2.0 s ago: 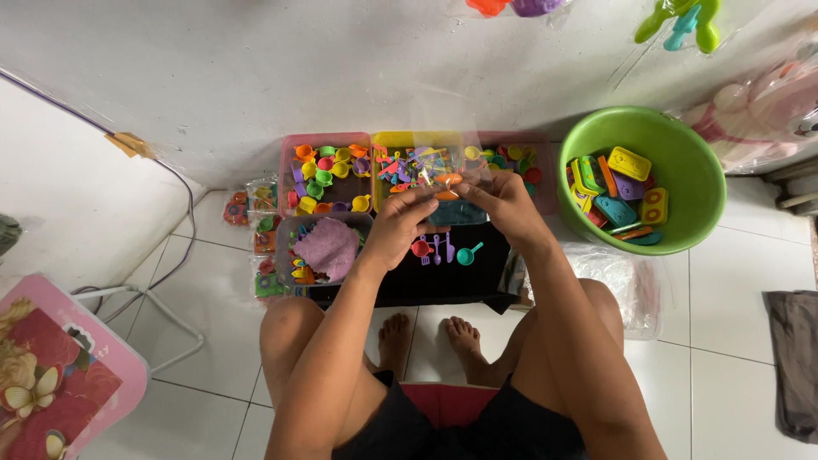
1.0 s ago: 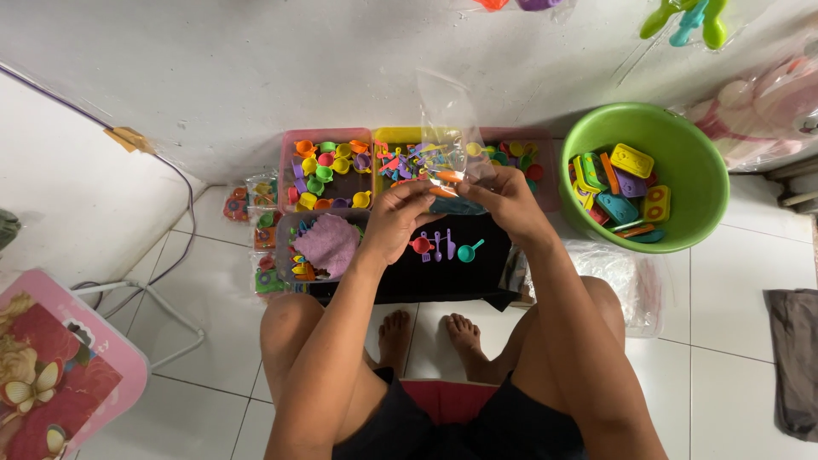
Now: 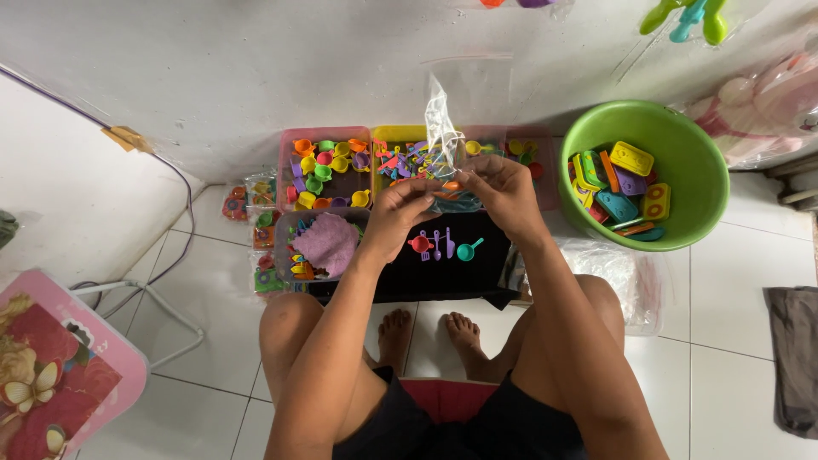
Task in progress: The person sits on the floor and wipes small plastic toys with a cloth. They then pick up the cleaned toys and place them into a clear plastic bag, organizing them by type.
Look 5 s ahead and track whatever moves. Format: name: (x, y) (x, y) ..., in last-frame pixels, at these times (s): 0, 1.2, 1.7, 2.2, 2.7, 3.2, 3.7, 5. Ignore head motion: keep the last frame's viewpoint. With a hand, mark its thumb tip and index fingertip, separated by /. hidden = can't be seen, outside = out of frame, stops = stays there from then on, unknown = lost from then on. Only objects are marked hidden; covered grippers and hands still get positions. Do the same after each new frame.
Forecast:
clear plastic bag with toys: (460, 138) (436, 144) (437, 143) (453, 146) (438, 156) (443, 146) (403, 153) (397, 161)
bunch of purple toy utensils: (437, 245) (437, 245) (437, 245) (437, 245) (437, 245) (437, 245) (437, 245) (476, 199)
left hand: (435, 197)/(440, 183) (437, 188)/(437, 185) (435, 193)/(438, 180) (430, 181)/(436, 170) (456, 209)/(440, 176) (448, 201)/(443, 186) (396, 166)/(411, 155) (403, 167)/(409, 159)
right hand: (458, 177)/(459, 175) (451, 191)/(452, 190) (460, 178)/(462, 183) (456, 173)/(462, 181) (457, 182)/(459, 182) (456, 174)/(453, 171) (453, 203)/(448, 196) (470, 201)/(473, 199)

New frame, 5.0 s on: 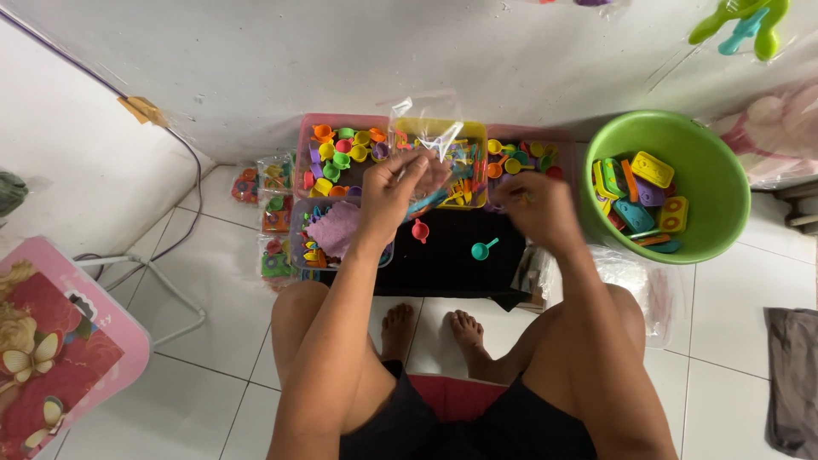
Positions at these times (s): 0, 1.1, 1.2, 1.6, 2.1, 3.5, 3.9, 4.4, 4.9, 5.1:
clear plastic bag with toys: (426, 153) (492, 213) (492, 213) (492, 222) (495, 213) stops
bunch of purple toy utensils: (501, 197) (532, 166) (533, 166) (509, 177) (541, 153) (523, 165) (515, 171) (533, 158) (507, 182) (527, 158)
left hand: (431, 160)/(438, 152) (475, 221)/(487, 216) (476, 222)/(487, 217) (472, 219)/(483, 213) (478, 209)/(485, 218) (477, 214)/(483, 212) stops
right hand: (493, 199)/(495, 197) (545, 156)/(552, 153) (546, 156)/(552, 153) (518, 174)/(522, 172) (562, 147)/(566, 145) (539, 152)/(543, 152) (527, 157)/(532, 158) (544, 148)/(548, 149) (514, 171)/(519, 169) (538, 146)/(543, 144)

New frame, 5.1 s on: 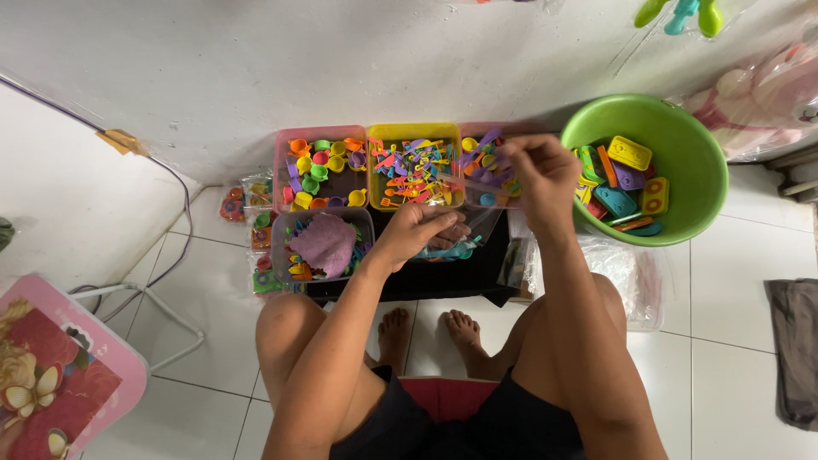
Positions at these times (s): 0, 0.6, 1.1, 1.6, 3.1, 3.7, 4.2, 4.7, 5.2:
clear plastic bag with toys: (465, 213) (466, 218) (464, 214) (467, 215) (460, 218) (447, 204) (462, 205) (469, 191) (469, 194)
bunch of purple toy utensils: (487, 158) (480, 172) (486, 159) (478, 169) (463, 209) (445, 200) (467, 197) (463, 186) (471, 198)
left hand: (454, 219)/(461, 217) (454, 218)/(462, 217) (451, 205)/(462, 208) (458, 211)/(468, 212) (444, 205)/(456, 207) (432, 186)/(446, 170) (453, 239)/(462, 220) (453, 237)/(471, 225) (455, 237)/(467, 229)
right hand: (502, 144)/(506, 142) (494, 153)/(495, 154) (504, 145)/(508, 146) (493, 151)/(499, 151) (460, 193)/(462, 185) (462, 188)/(462, 180) (479, 176)/(478, 175) (463, 168)/(468, 172) (477, 164)/(471, 150)

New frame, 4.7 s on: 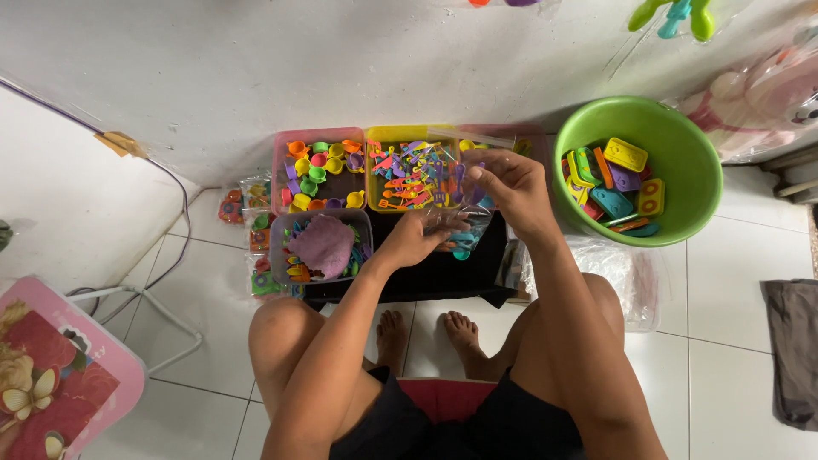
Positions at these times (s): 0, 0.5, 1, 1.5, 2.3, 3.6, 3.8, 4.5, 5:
clear plastic bag with toys: (467, 192) (466, 194) (452, 188) (464, 190) (459, 193) (429, 164) (426, 162) (441, 156) (463, 157)
bunch of purple toy utensils: (460, 187) (468, 198) (446, 192) (455, 199) (449, 205) (429, 184) (425, 180) (445, 174) (462, 183)
left hand: (451, 237)/(468, 225) (453, 237)/(464, 229) (443, 223)/(452, 211) (446, 234)/(457, 225) (446, 231)/(457, 226) (444, 208)/(443, 197) (443, 204)/(442, 191) (436, 200)/(436, 195) (455, 226)/(458, 197)
right hand: (460, 168)/(465, 172) (474, 164)/(468, 150) (459, 187)/(457, 185) (460, 181)/(456, 176) (452, 189)/(454, 181) (454, 193)/(465, 191) (448, 196)/(457, 187) (469, 175)/(474, 169) (472, 167)/(472, 164)

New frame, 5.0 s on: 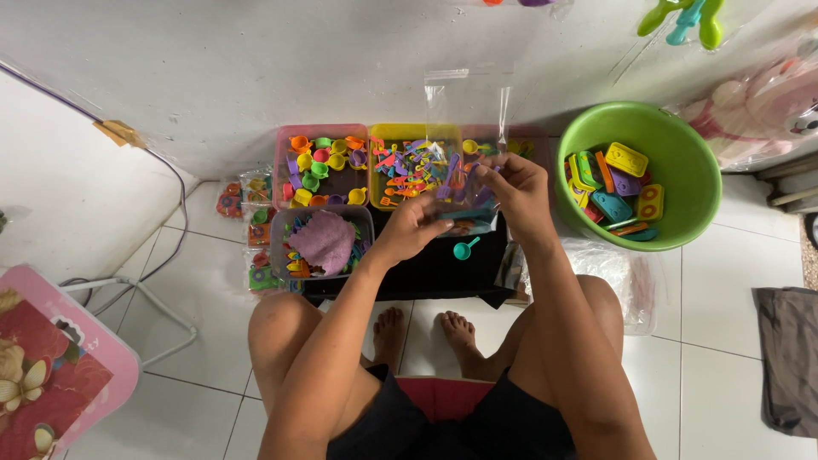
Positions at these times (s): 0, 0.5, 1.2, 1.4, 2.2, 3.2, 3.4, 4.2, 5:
clear plastic bag with toys: (467, 156) (465, 169) (472, 161) (457, 155) (455, 165) (478, 165) (484, 157) (498, 153) (491, 162)
bunch of purple toy utensils: (465, 183) (462, 192) (462, 188) (457, 179) (454, 179) (471, 195) (471, 188) (481, 180) (493, 170)
left hand: (457, 225)/(460, 196) (451, 227)/(462, 216) (444, 218)/(453, 203) (443, 209)/(449, 198) (441, 207)/(445, 201) (444, 208)/(453, 198) (444, 218)/(452, 199) (445, 195)/(456, 181) (455, 173)/(468, 158)
right hand: (475, 167)/(476, 164) (473, 171)/(473, 173) (462, 181)/(472, 188) (469, 177)/(471, 176) (467, 173)/(463, 162) (468, 178)/(473, 173) (472, 170)/(476, 162) (494, 152)/(499, 149) (505, 142)/(512, 140)

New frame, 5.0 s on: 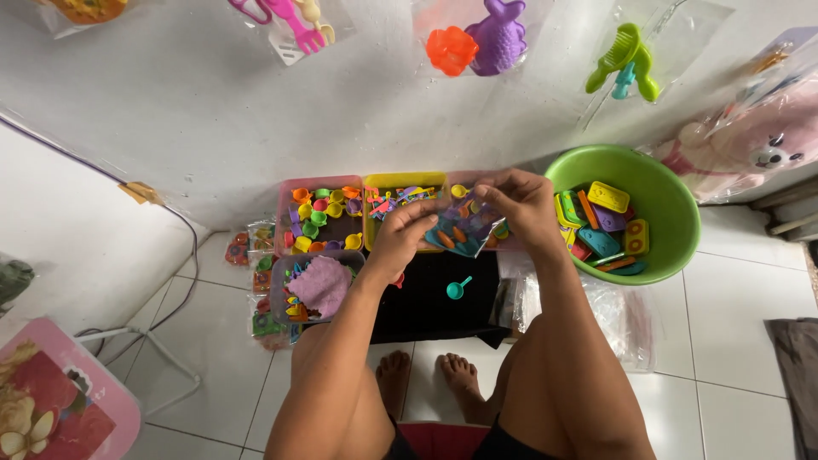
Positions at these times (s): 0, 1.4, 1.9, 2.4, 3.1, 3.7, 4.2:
clear plastic bag with toys: (465, 208) (461, 181) (444, 193) (448, 206) (412, 198) (422, 203) (466, 227)
bunch of purple toy utensils: (468, 216) (453, 224) (450, 227) (447, 230) (415, 218) (420, 226) hidden
teal toy pan: (456, 290) (456, 290) (456, 290) (456, 290) (460, 276) (465, 259) (503, 178)
left hand: (435, 220)/(446, 205) (432, 205)/(431, 194) (438, 213)/(424, 182) (424, 210)/(439, 207) (412, 194)/(423, 192) (415, 206)/(420, 204) (449, 229)/(457, 232)
right hand: (476, 191)/(482, 189) (467, 188)/(468, 187) (432, 229)/(428, 212) (460, 198)/(480, 188) (454, 286)/(445, 282) (479, 256)/(462, 241) (503, 180)/(507, 161)

